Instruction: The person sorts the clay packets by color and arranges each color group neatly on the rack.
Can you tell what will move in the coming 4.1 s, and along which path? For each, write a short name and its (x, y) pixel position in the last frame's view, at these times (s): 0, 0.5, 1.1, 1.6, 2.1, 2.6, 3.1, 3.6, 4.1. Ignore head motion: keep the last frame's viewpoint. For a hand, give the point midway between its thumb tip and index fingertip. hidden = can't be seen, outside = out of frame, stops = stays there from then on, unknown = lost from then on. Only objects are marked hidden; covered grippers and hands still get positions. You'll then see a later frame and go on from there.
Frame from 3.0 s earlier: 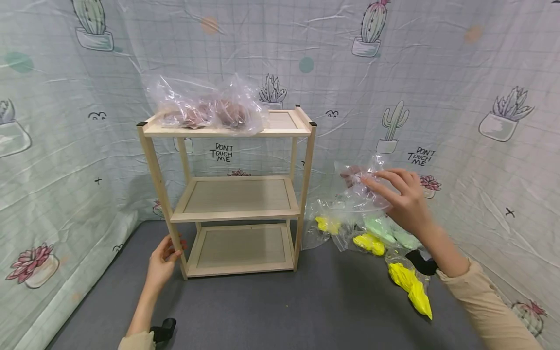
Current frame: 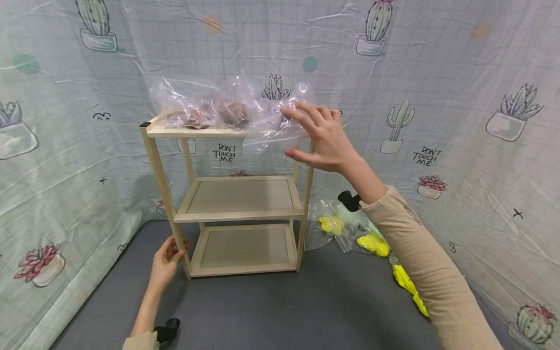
right hand: (281, 131) (285, 128) (293, 128) (301, 130) (312, 152) (337, 183) (375, 214) (397, 249) (411, 277)

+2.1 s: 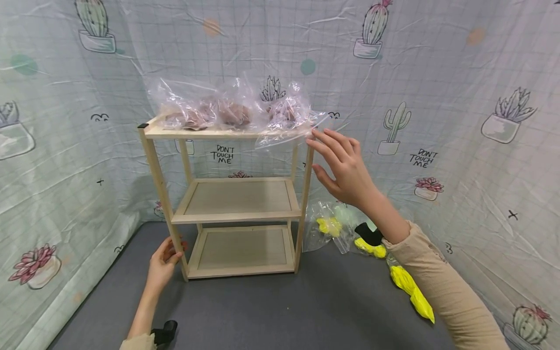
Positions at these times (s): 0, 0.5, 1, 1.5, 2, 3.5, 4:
right hand: (309, 153) (333, 184) (372, 215) (394, 249) (407, 277) (409, 306) (408, 307)

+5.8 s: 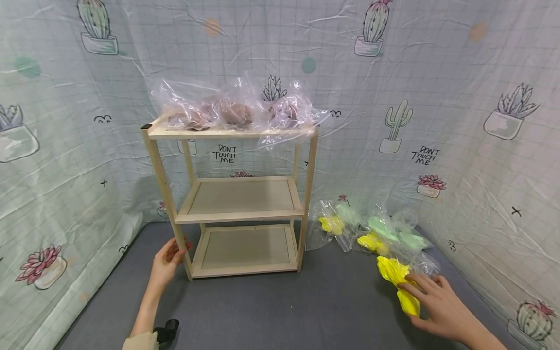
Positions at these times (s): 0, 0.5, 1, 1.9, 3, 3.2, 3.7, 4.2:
long yellow clay packet: (401, 275) (388, 266) (368, 256) (329, 245) (273, 217) (265, 211) (260, 204) (259, 204)
right hand: (398, 302) (387, 295) (369, 292) (328, 292) (273, 253) (266, 243) (257, 224) (256, 225)

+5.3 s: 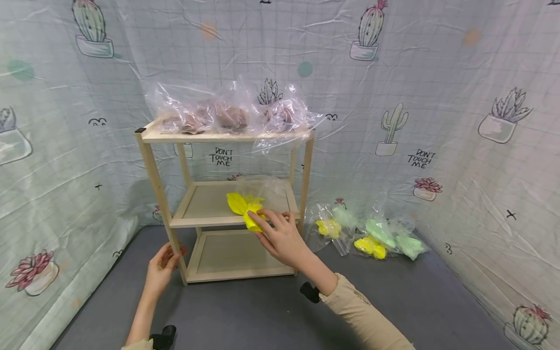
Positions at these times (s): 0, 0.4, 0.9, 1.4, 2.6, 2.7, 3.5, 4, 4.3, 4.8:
long yellow clay packet: (250, 205) (241, 204) (228, 203) (217, 200) (204, 196) stops
right hand: (249, 224) (238, 224) (222, 220) (210, 220) (199, 219) (198, 220) (236, 234) (293, 250) (325, 250) (355, 247)

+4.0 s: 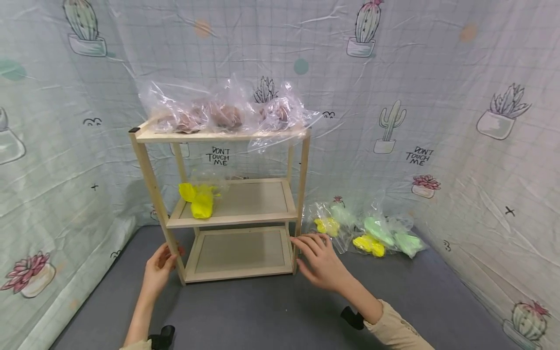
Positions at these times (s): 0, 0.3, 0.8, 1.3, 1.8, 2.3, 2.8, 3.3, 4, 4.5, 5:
right hand: (291, 250) (323, 249) (354, 246) (356, 247) (356, 245) (356, 244) (363, 247) (362, 254) (365, 241) (360, 243) (360, 245)

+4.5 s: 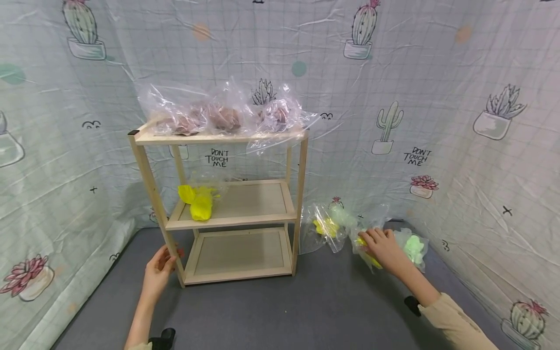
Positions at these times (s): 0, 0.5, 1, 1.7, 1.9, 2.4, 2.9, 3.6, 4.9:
yellow clay packet in clear bag: (367, 249) (366, 248) (355, 240) (331, 242) (321, 243) (278, 231) (247, 204) (232, 199) (237, 193)
right hand: (358, 243) (358, 245) (352, 246) (333, 254) (322, 257) (279, 242) (248, 215) (229, 211) (235, 225)

